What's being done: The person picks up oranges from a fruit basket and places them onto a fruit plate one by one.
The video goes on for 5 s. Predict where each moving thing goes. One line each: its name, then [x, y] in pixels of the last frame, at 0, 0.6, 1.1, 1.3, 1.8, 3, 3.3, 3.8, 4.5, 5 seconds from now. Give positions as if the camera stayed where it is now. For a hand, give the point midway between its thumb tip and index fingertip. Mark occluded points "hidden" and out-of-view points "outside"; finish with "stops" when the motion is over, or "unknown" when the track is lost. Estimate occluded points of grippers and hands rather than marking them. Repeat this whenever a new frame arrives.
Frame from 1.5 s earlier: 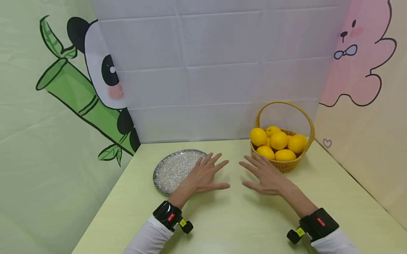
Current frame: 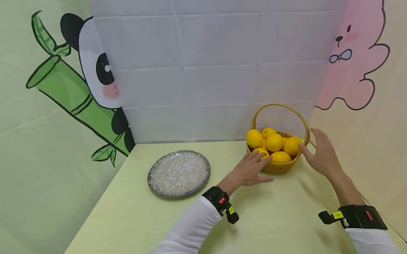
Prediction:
wicker basket with handle: [275, 155] [275, 155] [274, 155] [273, 156] [268, 158] [251, 169] [248, 171] stops
yellow-orange citrus fruit: [254, 138] [254, 138] [254, 139] [253, 138] [248, 141] [231, 150] [228, 152] stops
yellow-orange citrus fruit: [275, 143] [275, 143] [274, 143] [273, 143] [268, 146] [252, 156] [249, 158] stops
yellow-orange citrus fruit: [293, 146] [293, 146] [291, 147] [290, 148] [285, 151] [269, 162] [267, 164] stops
left hand: [266, 168] [273, 169] [265, 168] [263, 168] [257, 170] [241, 184] [239, 187] [239, 190] [237, 182] [230, 163]
right hand: [298, 137] [296, 135] [294, 137] [292, 138] [287, 142] [271, 155] [269, 157] stops

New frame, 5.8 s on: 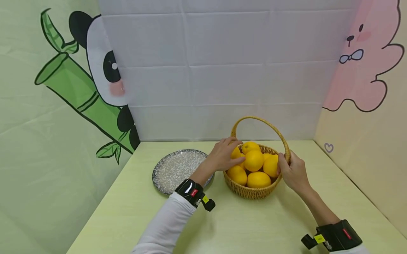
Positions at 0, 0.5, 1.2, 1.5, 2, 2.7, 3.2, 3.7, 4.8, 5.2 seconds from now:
yellow-orange citrus fruit: [233, 155] [233, 155] [234, 155] [234, 155] [233, 155] [229, 154] [216, 155] [197, 156] [178, 155] [177, 155]
left hand: [237, 150] [235, 154] [234, 154] [234, 154] [234, 154] [230, 153] [216, 153] [198, 155] [178, 151] [177, 150]

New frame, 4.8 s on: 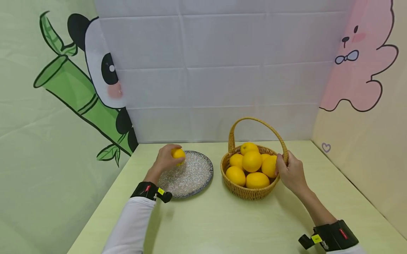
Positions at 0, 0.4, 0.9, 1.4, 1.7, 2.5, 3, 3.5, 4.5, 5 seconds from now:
left hand: [177, 152] [176, 152] [176, 153] [176, 153] [176, 153] [184, 147] [198, 147] [219, 153] [252, 155] [255, 157]

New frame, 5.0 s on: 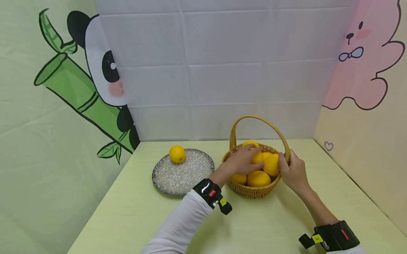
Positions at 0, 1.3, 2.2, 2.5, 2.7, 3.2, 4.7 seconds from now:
yellow-orange citrus fruit: [256, 159] [254, 159] [248, 156] [244, 156] [240, 156] [229, 156] [171, 153]
left hand: [257, 156] [254, 157] [247, 153] [244, 153] [240, 153] [229, 153] [170, 148]

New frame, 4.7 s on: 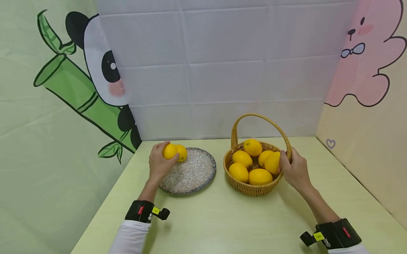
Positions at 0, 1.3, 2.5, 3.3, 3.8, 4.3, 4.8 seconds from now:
left hand: [169, 147] [164, 153] [163, 153] [179, 145] [205, 148] [235, 154] [250, 154]

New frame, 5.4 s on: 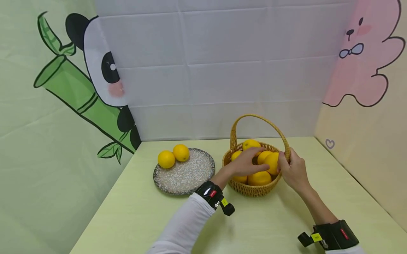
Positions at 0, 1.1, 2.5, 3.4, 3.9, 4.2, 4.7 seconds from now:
yellow-orange citrus fruit: [272, 164] [274, 164] [266, 160] [236, 160] [216, 159] [205, 157] [197, 155]
left hand: [262, 158] [275, 164] [265, 158] [236, 158] [215, 158] [204, 156] [196, 153]

